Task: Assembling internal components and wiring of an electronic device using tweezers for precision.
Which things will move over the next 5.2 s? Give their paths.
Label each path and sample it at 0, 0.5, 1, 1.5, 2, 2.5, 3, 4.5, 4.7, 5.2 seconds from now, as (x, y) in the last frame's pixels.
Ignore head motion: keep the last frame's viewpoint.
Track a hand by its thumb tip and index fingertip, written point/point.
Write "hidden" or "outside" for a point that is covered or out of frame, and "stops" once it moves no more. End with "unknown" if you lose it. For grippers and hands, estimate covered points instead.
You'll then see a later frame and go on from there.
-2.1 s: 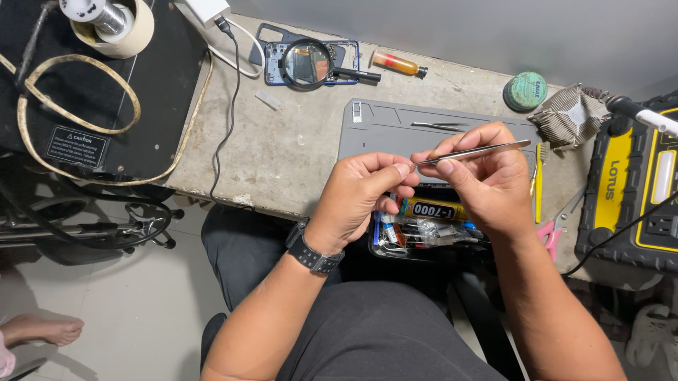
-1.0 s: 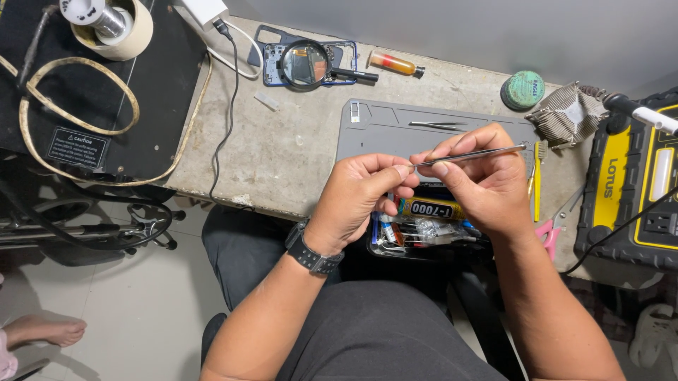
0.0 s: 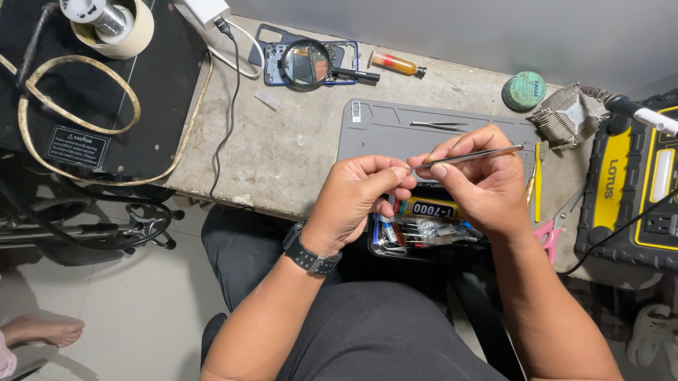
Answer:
long metal tweezers: (467, 157) (466, 158) (460, 160) (458, 159) (456, 158) (456, 158) stops
right hand: (436, 167)/(459, 156) (432, 169)/(458, 157) (425, 172)/(450, 158) (426, 168)/(449, 157) (426, 165)/(444, 152) stops

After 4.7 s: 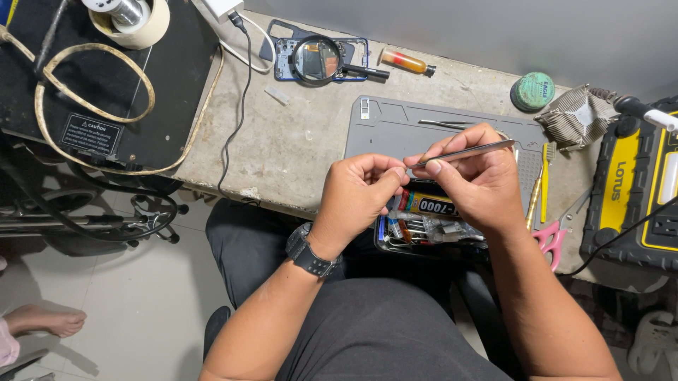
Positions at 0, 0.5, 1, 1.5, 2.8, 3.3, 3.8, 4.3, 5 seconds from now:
long metal tweezers: (462, 153) (462, 152) (462, 152) (482, 141) (465, 229) (463, 218) (463, 217) (462, 215) (468, 215)
dark smartphone body: (426, 187) (426, 187) (426, 187) (426, 187) (461, 181) (465, 179) (464, 177) stops
left hand: (401, 175)/(407, 167) (403, 174)/(408, 167) (403, 173)/(408, 166) (388, 162)/(395, 164) (424, 193)/(432, 169) (432, 185)/(439, 173) (434, 181)/(439, 173) (433, 181)/(438, 174) (432, 175)/(435, 175)
right hand: (432, 162)/(448, 152) (431, 162)/(449, 149) (431, 162)/(448, 149) (448, 146)/(465, 139) (449, 217)/(454, 220) (450, 211)/(451, 219) (450, 207)/(450, 216) (452, 205)/(453, 210) (451, 195)/(458, 202)

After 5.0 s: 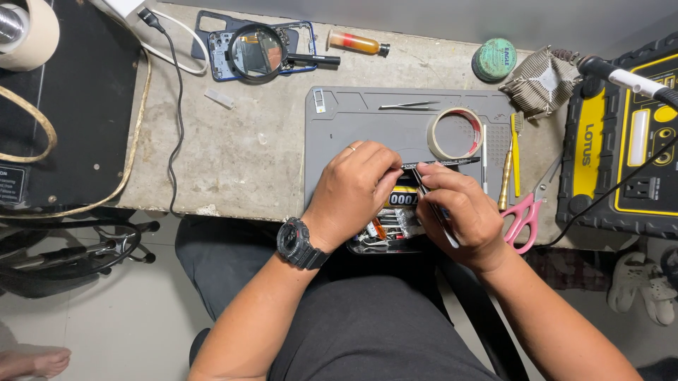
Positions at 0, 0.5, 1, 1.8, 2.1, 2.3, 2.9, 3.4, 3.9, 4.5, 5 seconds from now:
long metal tweezers: (435, 208) (436, 204) (438, 203) (448, 203) (441, 201) (441, 200) (435, 200) (434, 203) (433, 206) (465, 204) (478, 167)
dark smartphone body: (426, 164) (426, 163) (413, 175) (410, 181) stops
tiny phone component: hidden hidden hidden (419, 155) (412, 154) (411, 153) (406, 153) (404, 157) (402, 161) hidden hidden
left hand: (395, 168)/(398, 168) (397, 168)/(400, 162) (402, 166)/(408, 157) (401, 151)/(406, 144) (399, 159)/(408, 153) (400, 159)/(407, 152) (399, 158)/(407, 153) (401, 158)/(409, 153) (396, 165)/(408, 159) (395, 164)/(404, 156) (398, 193)/(405, 182)
right hand: (416, 189)/(423, 197) (420, 186)/(421, 192) (419, 185)/(420, 188) (427, 185)/(437, 194) (422, 183)/(431, 192) (420, 185)/(430, 191) (414, 185)/(424, 192) (415, 187)/(425, 194) (412, 193)/(420, 198) (421, 190)/(444, 189) (444, 173)/(461, 160)

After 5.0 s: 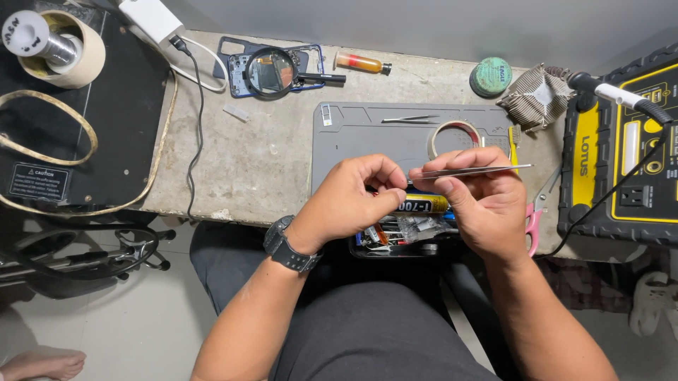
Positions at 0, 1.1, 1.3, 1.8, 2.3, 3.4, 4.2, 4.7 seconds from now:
long metal tweezers: (470, 171) (464, 184) (463, 184) (464, 184) (469, 181) (453, 179) (444, 176) (444, 173)
left hand: (397, 196)/(404, 186) (401, 201)/(403, 194) (400, 201)/(403, 194) (403, 199)/(405, 193) (396, 197)/(399, 190) (396, 193)/(400, 177) (389, 189)/(393, 177) (391, 186)/(390, 177)
right hand: (439, 177)/(454, 165) (430, 186)/(441, 177) (428, 187)/(440, 178) (430, 185)/(441, 178) (436, 182)/(446, 174) (428, 183)/(439, 178) (421, 180)/(429, 176) (420, 178)/(428, 174)

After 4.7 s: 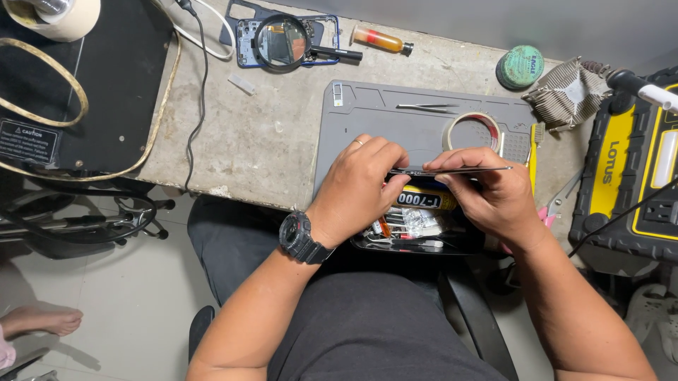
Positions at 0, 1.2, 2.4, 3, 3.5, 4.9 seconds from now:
long metal tweezers: (462, 169) (465, 152) (464, 152) (464, 151) (463, 151) (536, 138)
dark smartphone body: (417, 174) (419, 161) (418, 160) (422, 159) (422, 160) (447, 161)
left hand: (403, 178)/(403, 169) (404, 159)/(404, 153) (404, 159)/(405, 158) (399, 155)/(407, 160) (402, 156)/(414, 157) (404, 157)/(415, 158)
right hand: (435, 173)/(444, 169) (437, 156)/(446, 150) (439, 156)/(447, 150) (438, 156)/(446, 149) (437, 155)/(446, 150) (496, 144)/(514, 137)

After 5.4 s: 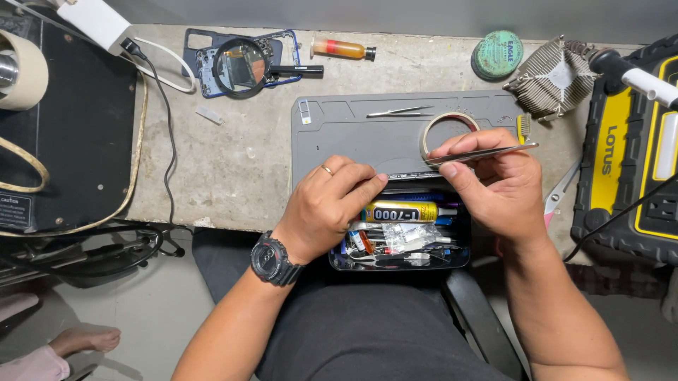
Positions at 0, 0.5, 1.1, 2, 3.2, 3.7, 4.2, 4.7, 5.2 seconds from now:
long metal tweezers: (482, 153) (473, 159) (468, 161) (443, 164) (419, 142) (414, 137) (414, 137) (414, 137) (420, 137)
dark smartphone body: (411, 177) (408, 177) (407, 178) (395, 174) stops
left hand: (369, 175)/(382, 176) (381, 182)/(386, 176) (378, 183)/(375, 166) (380, 174)/(369, 163) (380, 178)/(370, 172) stops
right hand: (444, 165)/(458, 151) (435, 171)/(445, 157) (429, 170)/(440, 158) (410, 175)/(422, 164) (392, 161)/(397, 148) (392, 157)/(394, 139) stops

